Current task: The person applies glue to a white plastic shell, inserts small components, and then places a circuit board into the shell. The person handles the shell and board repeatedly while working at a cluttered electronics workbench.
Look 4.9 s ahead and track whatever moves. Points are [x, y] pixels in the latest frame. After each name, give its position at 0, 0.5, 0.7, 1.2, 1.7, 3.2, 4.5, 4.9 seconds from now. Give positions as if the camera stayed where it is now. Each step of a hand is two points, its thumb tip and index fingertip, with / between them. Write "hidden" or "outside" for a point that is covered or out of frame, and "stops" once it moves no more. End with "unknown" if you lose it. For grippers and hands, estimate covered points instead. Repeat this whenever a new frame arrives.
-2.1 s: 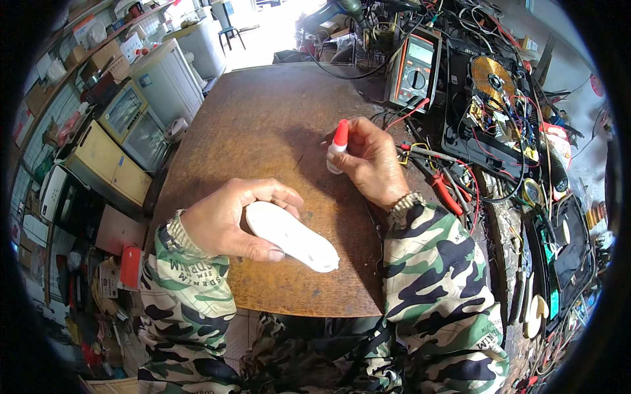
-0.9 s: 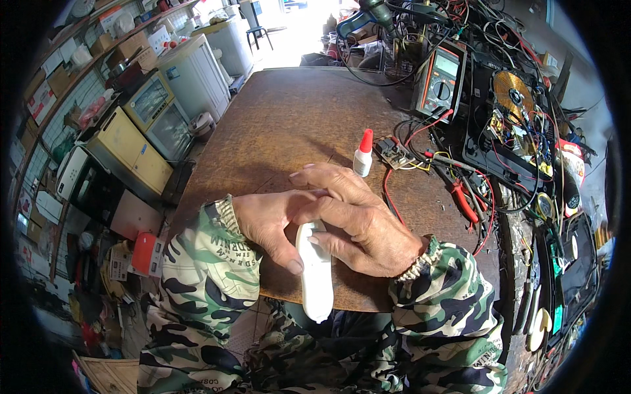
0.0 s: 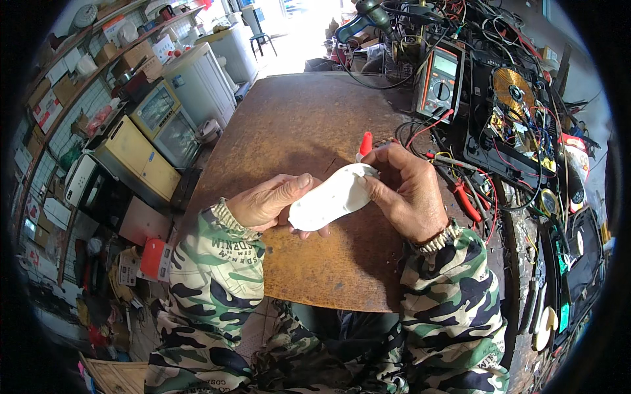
white plastic shell: [333, 197] [331, 194] [330, 195] [323, 179] [323, 179] [315, 168] [284, 143] [288, 145]
slim grey-handled tool: [475, 198] [475, 198] [475, 198] [475, 198] [475, 198] hidden [473, 201] [460, 194]
left hand: [308, 171]/[336, 201] [302, 161]/[333, 191] [300, 160]/[331, 194] [278, 142]/[315, 166] [279, 143]/[315, 167] [281, 152]/[320, 168] [259, 145]/[297, 145] [261, 146]/[302, 146]
right hand: [368, 180]/[368, 167] [369, 182]/[365, 169] [368, 184]/[363, 170] [354, 189]/[359, 180] [354, 189]/[360, 178] [453, 118]/[443, 116] [475, 218]/[485, 219] [467, 214]/[472, 214]

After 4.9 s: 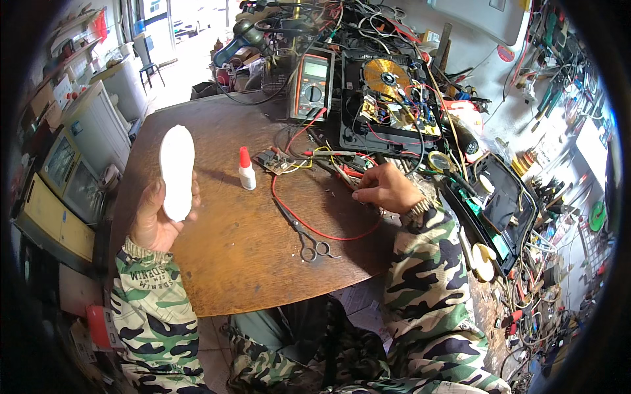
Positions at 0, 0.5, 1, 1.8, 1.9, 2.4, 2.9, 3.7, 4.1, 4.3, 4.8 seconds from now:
white plastic shell: [177, 172] [176, 173] [186, 176] [182, 176] [184, 177] [215, 188] [179, 169] [196, 185] [196, 185] [188, 186] [186, 186]
thin toothpick-like stick: hidden hidden hidden hidden [494, 302] [432, 280] [294, 216] [219, 193] [214, 206] [211, 201] [211, 207]
slim grey-handled tool: [347, 179] [316, 208] stops
left hand: [155, 178]/[190, 170] [156, 178]/[187, 171] [168, 179]/[194, 171] [167, 180]/[188, 170] [169, 181]/[191, 171] [181, 195]/[213, 189] [168, 177]/[206, 168] [164, 180]/[204, 184] [165, 186]/[201, 187] [162, 196]/[197, 183] [160, 203]/[196, 175]
right hand: [358, 194]/[364, 193] [324, 235]/[329, 231] [406, 369]/[411, 361] [495, 318]/[496, 315] [491, 310]/[493, 304] [490, 293]/[495, 294] [316, 222]/[306, 205] [229, 198]/[226, 195] [222, 210]/[220, 208] [222, 208]/[220, 203] [219, 214]/[218, 210]

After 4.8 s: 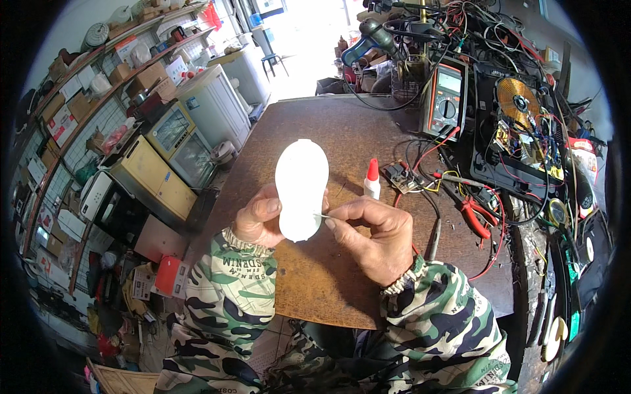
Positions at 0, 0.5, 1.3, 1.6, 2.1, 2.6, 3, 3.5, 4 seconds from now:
thin toothpick-like stick: [324, 217] [320, 218] [319, 219] [322, 219] [329, 213] [316, 224] stops
left hand: [270, 203]/[314, 179] [273, 205]/[314, 177] [271, 207]/[314, 178] [271, 206]/[314, 177] [269, 192]/[309, 167] [269, 196]/[308, 165] [273, 199]/[312, 169] [270, 196]/[311, 171] [269, 192]/[308, 166]

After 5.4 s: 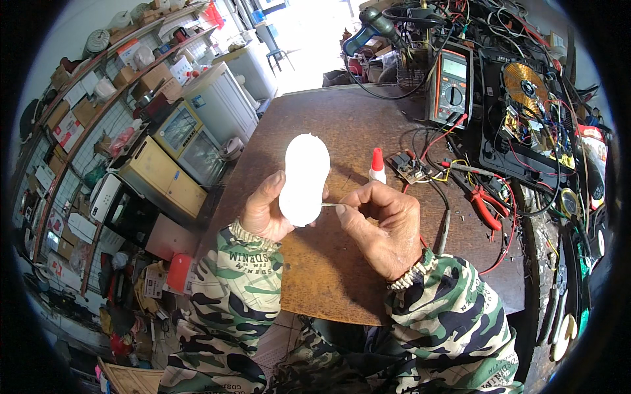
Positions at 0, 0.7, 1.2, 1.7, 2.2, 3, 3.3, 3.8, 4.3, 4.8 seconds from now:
white plastic shell: [305, 180] [296, 186] [299, 188] [290, 184] [292, 181] [287, 177] [296, 178] [313, 182] [316, 167] [312, 170]
thin toothpick-like stick: [331, 205] [327, 212] [324, 212] [335, 198] [349, 191] [403, 197] [427, 204] stops
left hand: [272, 171]/[314, 164] [276, 212]/[309, 154] [280, 210]/[315, 162] [267, 197]/[318, 163] [267, 194]/[318, 162] [255, 173]/[305, 140] [267, 164]/[308, 143] [290, 167]/[310, 160] [264, 162]/[288, 171] [265, 172]/[285, 171]
right hand: [341, 209]/[346, 214] [340, 219]/[342, 220] [337, 218]/[339, 219] [348, 203]/[349, 204] [360, 192]/[364, 199] [411, 188]/[412, 190] [426, 184]/[433, 180] [337, 226]/[341, 206] [372, 176]/[363, 187] [358, 187]/[356, 186]

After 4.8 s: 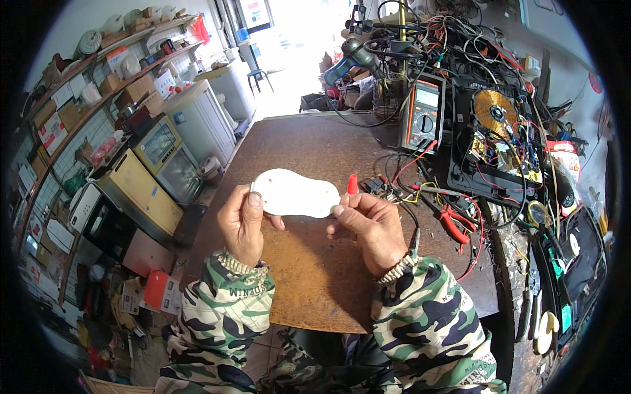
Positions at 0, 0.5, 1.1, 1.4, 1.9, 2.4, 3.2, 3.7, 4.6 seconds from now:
white plastic shell: [296, 193] [304, 200] [301, 196] [301, 196] [303, 192] [312, 197] [313, 195] [315, 192] [321, 197]
left hand: [253, 194]/[271, 194] [266, 207]/[277, 204] [252, 183]/[275, 187] [259, 185]/[277, 185] [282, 202]/[281, 188] [293, 213]/[289, 198] [298, 212]/[295, 204] [294, 205]/[297, 194] [304, 214]/[304, 205]
right hand: [337, 208]/[335, 207] [339, 212]/[340, 206] [326, 230]/[335, 185] [326, 229]/[337, 187] [333, 212]/[336, 195] [341, 207]/[340, 206] [347, 203]/[339, 198] [353, 204]/[343, 198] [354, 199]/[345, 186]

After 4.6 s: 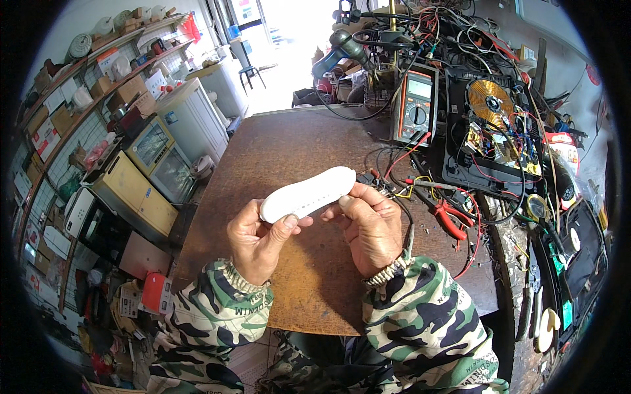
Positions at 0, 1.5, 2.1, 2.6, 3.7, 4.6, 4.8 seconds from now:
white plastic shell: [308, 195] [300, 189] [305, 195] [296, 187] [304, 192] [307, 190] [299, 191]
left hand: [290, 213]/[290, 203] [284, 210]/[284, 199] [290, 215]/[289, 208] [281, 208]/[281, 199] [285, 214]/[291, 202] [279, 213]/[285, 198] [275, 212]/[281, 195]
right hand: [343, 196]/[333, 183] [339, 200]/[349, 170] [348, 196]/[348, 178] [346, 198]/[348, 184] [345, 207]/[346, 201] [342, 223]/[337, 199] [339, 224]/[337, 200]

